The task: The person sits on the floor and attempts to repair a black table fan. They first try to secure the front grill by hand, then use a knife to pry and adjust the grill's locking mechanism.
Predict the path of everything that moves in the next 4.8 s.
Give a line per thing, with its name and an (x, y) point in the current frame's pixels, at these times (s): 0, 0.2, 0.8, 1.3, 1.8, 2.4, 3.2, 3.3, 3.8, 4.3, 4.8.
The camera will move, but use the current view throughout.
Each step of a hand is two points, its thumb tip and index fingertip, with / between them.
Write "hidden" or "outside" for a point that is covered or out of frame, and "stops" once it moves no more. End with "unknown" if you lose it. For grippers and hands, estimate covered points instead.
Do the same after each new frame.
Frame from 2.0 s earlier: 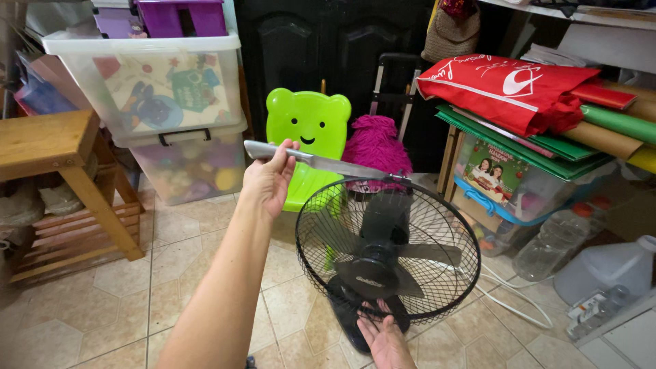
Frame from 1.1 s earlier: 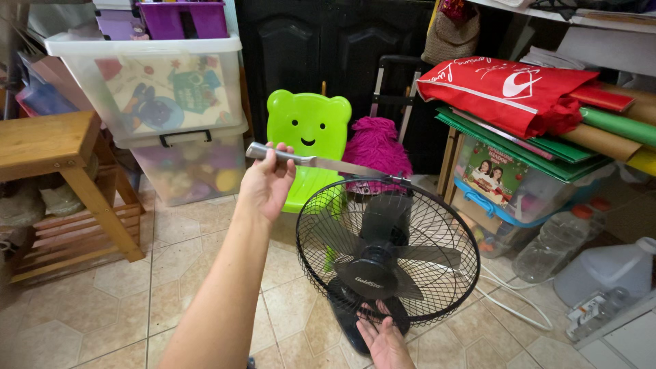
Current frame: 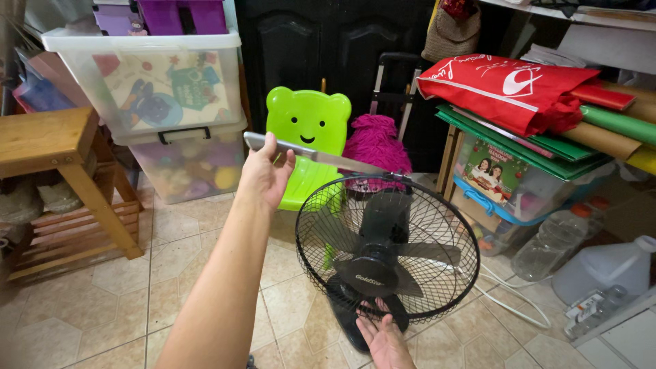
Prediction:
left hand: (267, 135)/(271, 136) (259, 132)/(272, 141) (270, 150)/(273, 148) (271, 136)/(273, 139) (256, 125)/(270, 140) (270, 154)/(273, 153) (271, 145)/(270, 144) (268, 147)/(267, 144) (265, 138)/(270, 145) (271, 154)/(271, 146) (274, 154)/(273, 147)

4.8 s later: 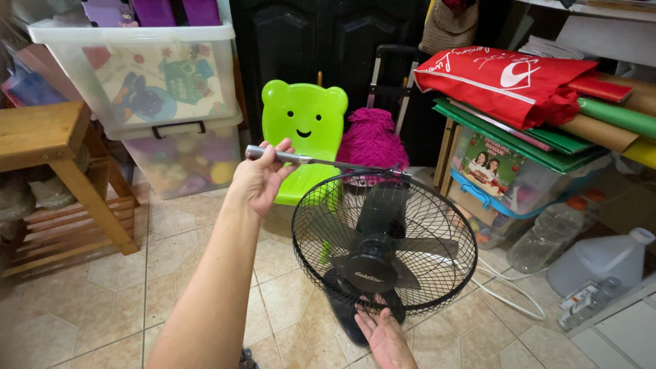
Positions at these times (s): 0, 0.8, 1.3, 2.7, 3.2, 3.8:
left hand: (270, 148)/(268, 141) (270, 144)/(264, 136) (269, 143)/(262, 132) (266, 133)/(271, 128) (263, 130)/(269, 132) (274, 142)/(260, 122)
right hand: (388, 310)/(373, 297) (410, 256)/(407, 250) (400, 183)/(404, 172) (409, 178)/(409, 174) stops

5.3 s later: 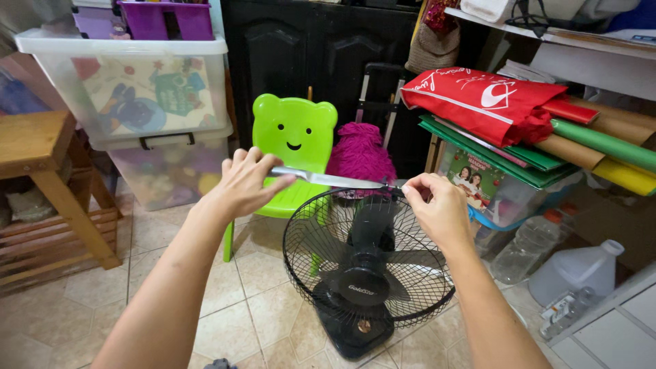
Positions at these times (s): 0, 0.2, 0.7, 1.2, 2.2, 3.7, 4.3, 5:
silver kitchen knife: (312, 177) (311, 176) (310, 170) (314, 178) (306, 175) (310, 177) (283, 167) (324, 181)
left hand: (287, 181)/(275, 168) (284, 178)/(277, 167) (296, 181)/(287, 157) (296, 177)/(290, 168) (294, 179)/(298, 171) (292, 182)/(308, 163) (283, 182)/(276, 171) (335, 203)/(329, 188)
right hand: (406, 187)/(410, 185) (405, 188)/(409, 185) (405, 188)/(408, 186) (406, 188)/(409, 187) (393, 196)/(398, 182) (390, 189)/(391, 187) (436, 224)/(443, 206) (419, 233)/(430, 213)

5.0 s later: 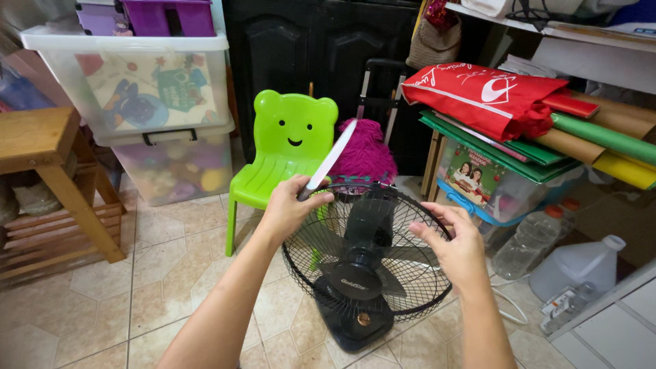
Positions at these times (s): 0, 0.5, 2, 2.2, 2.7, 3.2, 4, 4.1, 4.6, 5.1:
silver kitchen knife: (319, 176) (307, 168) (303, 172) (300, 171) (305, 175) (302, 171) (303, 176) (304, 173) (306, 163) (306, 159)
black table fan: (363, 262) (360, 263) (360, 261) (358, 261) (358, 262) (356, 263) (356, 252) stops
left hand: (330, 198)/(324, 183) (309, 178)/(317, 174) (297, 183)/(298, 171) (291, 181)/(292, 174) (297, 183)/(300, 176) (295, 181)/(300, 174) (288, 179)/(308, 170) (288, 177)/(302, 166) (295, 158)/(302, 154) (281, 163)/(306, 152)
right hand: (413, 227)/(425, 207) (400, 198)/(404, 180) (384, 196)/(388, 185) stops

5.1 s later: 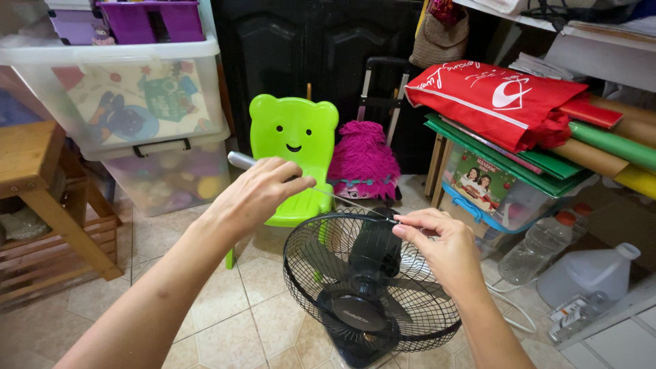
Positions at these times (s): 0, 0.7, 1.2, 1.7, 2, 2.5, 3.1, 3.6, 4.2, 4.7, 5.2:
left hand: (284, 193)/(311, 181) (283, 191)/(305, 184) (281, 193)/(304, 185) (284, 193)/(306, 186) (282, 196)/(297, 187) (294, 200)/(309, 189) (297, 201)/(292, 183) (288, 199)/(301, 192) (292, 194)/(303, 186) (300, 200)/(313, 186) (306, 201)/(300, 187)

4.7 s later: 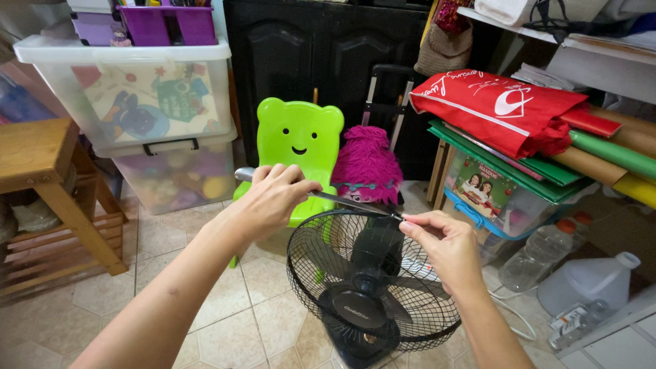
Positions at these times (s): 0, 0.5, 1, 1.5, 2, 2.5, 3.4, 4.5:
silver kitchen knife: (315, 194) (317, 193) (316, 198) (324, 160) (377, 174) (457, 192) (412, 252) (448, 265)
black table fan: (369, 285) (368, 284) (367, 285) (364, 283) (380, 295) (380, 295) (367, 293) (376, 307)
left hand: (306, 199)/(320, 186) (312, 202)/(306, 187) (294, 193)/(309, 183) (320, 172)/(313, 171) (396, 172)/(400, 178) (307, 241)/(289, 254) (322, 219)/(348, 236) (326, 331)/(315, 242)
right hand: (407, 228)/(407, 220) (408, 226)/(408, 218) (406, 226)/(406, 219) (402, 228)/(404, 218) (414, 228)/(415, 206) (452, 226)/(454, 213) (400, 284)/(398, 275) (442, 298)/(441, 292)

